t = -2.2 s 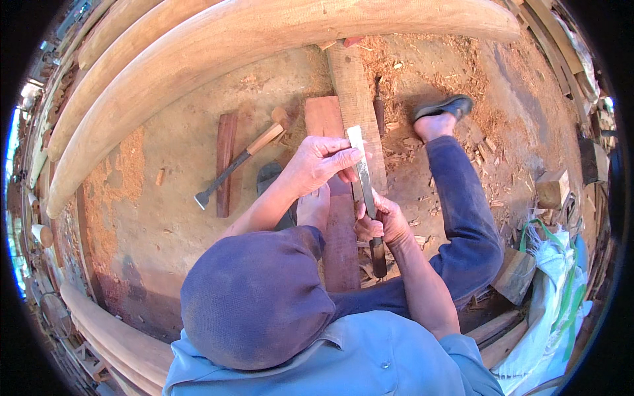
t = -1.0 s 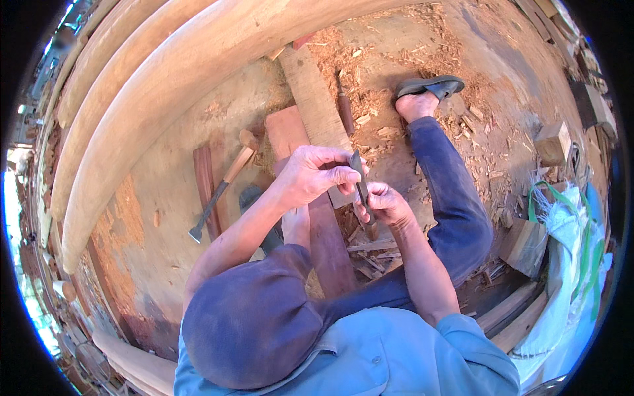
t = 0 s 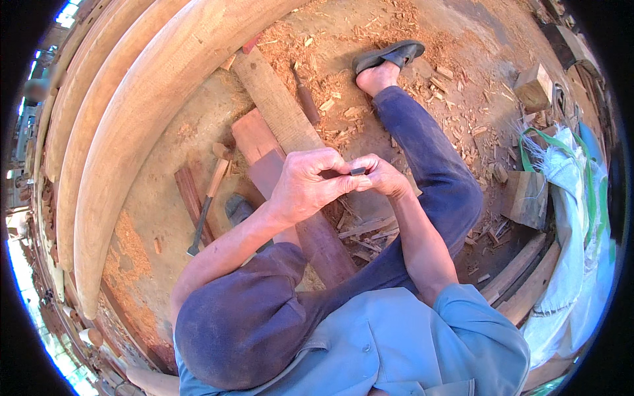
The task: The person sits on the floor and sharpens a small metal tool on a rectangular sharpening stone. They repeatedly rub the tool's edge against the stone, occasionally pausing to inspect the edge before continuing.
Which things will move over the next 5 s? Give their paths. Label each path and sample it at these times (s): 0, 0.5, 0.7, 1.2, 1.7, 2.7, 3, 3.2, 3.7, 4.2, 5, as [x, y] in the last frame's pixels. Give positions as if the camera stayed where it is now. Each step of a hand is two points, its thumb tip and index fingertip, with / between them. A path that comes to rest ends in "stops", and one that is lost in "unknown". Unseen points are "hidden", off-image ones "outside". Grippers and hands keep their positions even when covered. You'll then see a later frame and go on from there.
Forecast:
narrow chisel with wooden handle: [359, 172] [357, 172] [358, 169] [375, 161] [378, 146] [368, 140] [368, 139] [368, 139] [355, 146] [327, 197] [338, 207]
left hand: [356, 182]/[345, 177] [360, 184]/[357, 168] [358, 185]/[360, 162] [375, 171]/[370, 159] [383, 152]/[375, 145] [368, 128]/[361, 128] [365, 130]/[360, 129] [361, 130]/[356, 130] [339, 122]/[337, 125] [290, 181]/[291, 182] [307, 217]/[299, 187]
right hand: [351, 187]/[344, 179] [357, 181]/[353, 170] [358, 174]/[357, 160] [361, 167]/[353, 157] [364, 162]/[358, 156] [362, 148]/[355, 147] [360, 147]/[355, 145] [361, 147]/[357, 141] [351, 156]/[349, 145] [321, 195]/[320, 196] [325, 206]/[312, 188]

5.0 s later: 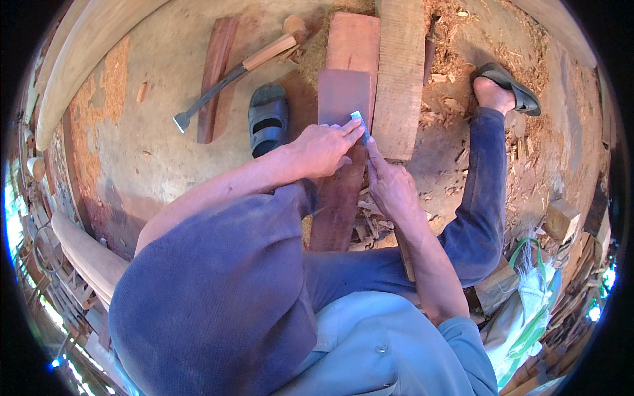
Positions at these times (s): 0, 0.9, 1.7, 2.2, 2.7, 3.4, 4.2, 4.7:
narrow chisel with wooden handle: [383, 178] [394, 173] [388, 166] [388, 167] [380, 185] [383, 178] [385, 187] [388, 173]
left hand: [344, 162]/[358, 127] [351, 149]/[361, 105] [350, 135]/[358, 84] [353, 145]/[357, 91] [342, 158]/[348, 106] [350, 150]/[356, 98] [354, 167]/[357, 114] [354, 149]/[360, 98]
right hand: [371, 167]/[371, 139] [375, 140]/[369, 110] [364, 122]/[358, 92] [367, 128]/[363, 92] [350, 146]/[358, 106] [355, 138]/[360, 101] [368, 147]/[365, 119] [361, 132]/[364, 102]

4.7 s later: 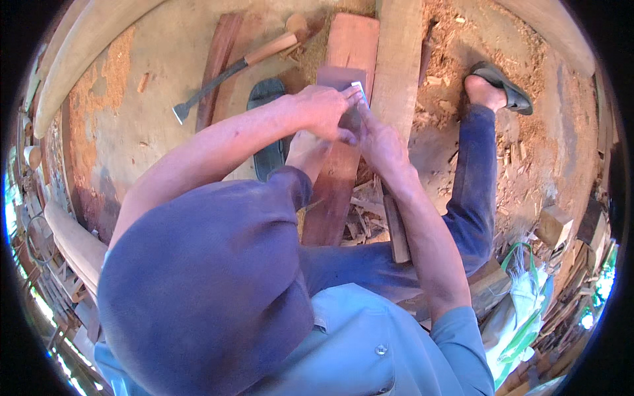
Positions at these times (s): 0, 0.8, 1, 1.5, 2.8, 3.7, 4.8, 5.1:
narrow chisel with wooden handle: [381, 170] [376, 188] [378, 173] [372, 184] [404, 139] [371, 154] [363, 146] [366, 167]
left hand: [349, 146]/[357, 97] [342, 164]/[352, 111] [348, 142]/[352, 91] [339, 153]/[350, 102] [413, 133]/[421, 126] [369, 114]/[363, 129] [349, 138]/[343, 96] [349, 161]/[346, 115]
right hand: [357, 130]/[361, 101] [351, 157]/[361, 115] [353, 129]/[359, 93] [352, 139]/[357, 109] [398, 143]/[381, 134] [374, 162]/[367, 172] [367, 148]/[364, 165] [369, 165]/[369, 181]

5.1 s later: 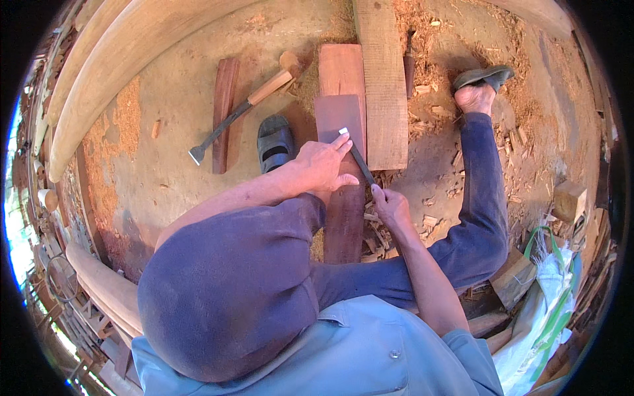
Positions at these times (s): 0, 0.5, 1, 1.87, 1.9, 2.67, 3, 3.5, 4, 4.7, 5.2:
narrow chisel with wooden handle: [372, 183] [370, 175] [381, 176] [491, 167] [491, 167] [465, 155] [462, 158] [488, 172] [484, 194] [477, 206] [477, 209]
left hand: [355, 180]/[346, 138] [357, 176]/[346, 132] [359, 188]/[361, 158] [506, 168]/[508, 159] [506, 167]/[509, 158] [494, 142]/[503, 129] [497, 129]/[496, 121] [498, 116]/[493, 119] [498, 114]/[497, 138] [499, 148]/[482, 163] [497, 152]/[479, 165]
right hand: [375, 180]/[378, 195] [372, 177]/[376, 192] [383, 181]/[381, 196] [466, 149]/[448, 140] [466, 149]/[448, 139] [428, 142]/[421, 142] [424, 145]/[417, 144] [447, 154]/[448, 147] [447, 177]/[434, 184] [439, 189]/[423, 199] [438, 189]/[419, 198]

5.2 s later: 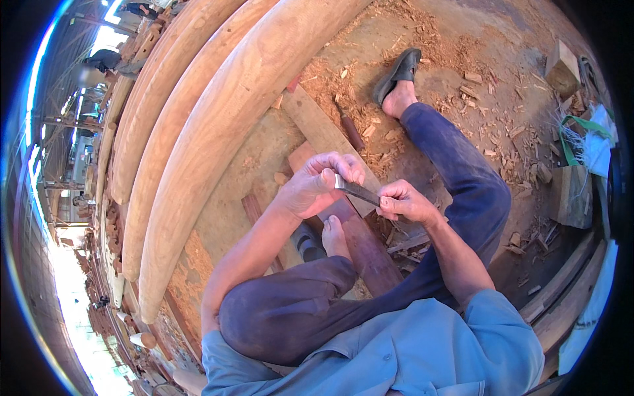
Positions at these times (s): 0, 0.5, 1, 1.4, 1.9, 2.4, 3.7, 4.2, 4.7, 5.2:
narrow chisel with wooden handle: [376, 200] [365, 179] [376, 144] [390, 118] [373, 136] stops
wide flared chisel with wooden handle: [263, 222] [263, 222] [263, 222] [269, 225] [263, 212] [360, 186] [376, 194] [371, 222] [356, 206] [358, 204]
left hand: [315, 175]/[347, 178] [323, 149]/[328, 144] [259, 188]/[263, 192] [276, 231]/[265, 226] [287, 210]/[284, 202] [338, 207]/[332, 195] [292, 190]/[286, 178] [350, 218]/[338, 201] [358, 222]/[337, 195] [362, 224]/[345, 192]
right hand: [380, 202]/[384, 216] [370, 184]/[372, 194] [373, 145]/[377, 148] [384, 122]/[387, 114] [328, 171]/[314, 152] [373, 196]/[371, 182] [381, 201]/[382, 189] [386, 223]/[390, 232] [373, 211]/[360, 196] [370, 202]/[358, 191]

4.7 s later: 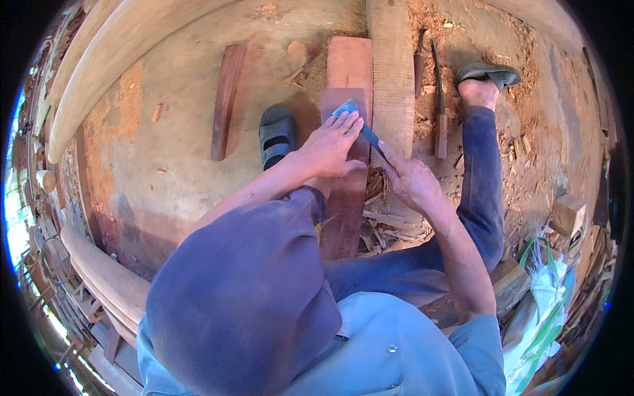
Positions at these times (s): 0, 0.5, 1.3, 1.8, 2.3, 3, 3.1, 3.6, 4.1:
wide flared chisel with wooden handle: [386, 155] [389, 153] [388, 124] [384, 147] [383, 175] [387, 130] [385, 144] [387, 169] [386, 179]
left hand: [359, 164]/[358, 119] [362, 169]/[367, 123] [368, 149]/[369, 102] [358, 176]/[364, 126] [350, 191]/[364, 143] [360, 152]/[365, 106] [358, 169]/[366, 125] [356, 183]/[368, 139] [353, 194]/[366, 150]
right hand: [389, 169]/[384, 142] [388, 155]/[382, 134] [384, 128]/[373, 106] [381, 152]/[370, 131] [382, 172]/[370, 148] [385, 138]/[371, 112] [386, 154]/[371, 129] [384, 166]/[372, 140] [385, 179]/[375, 154]

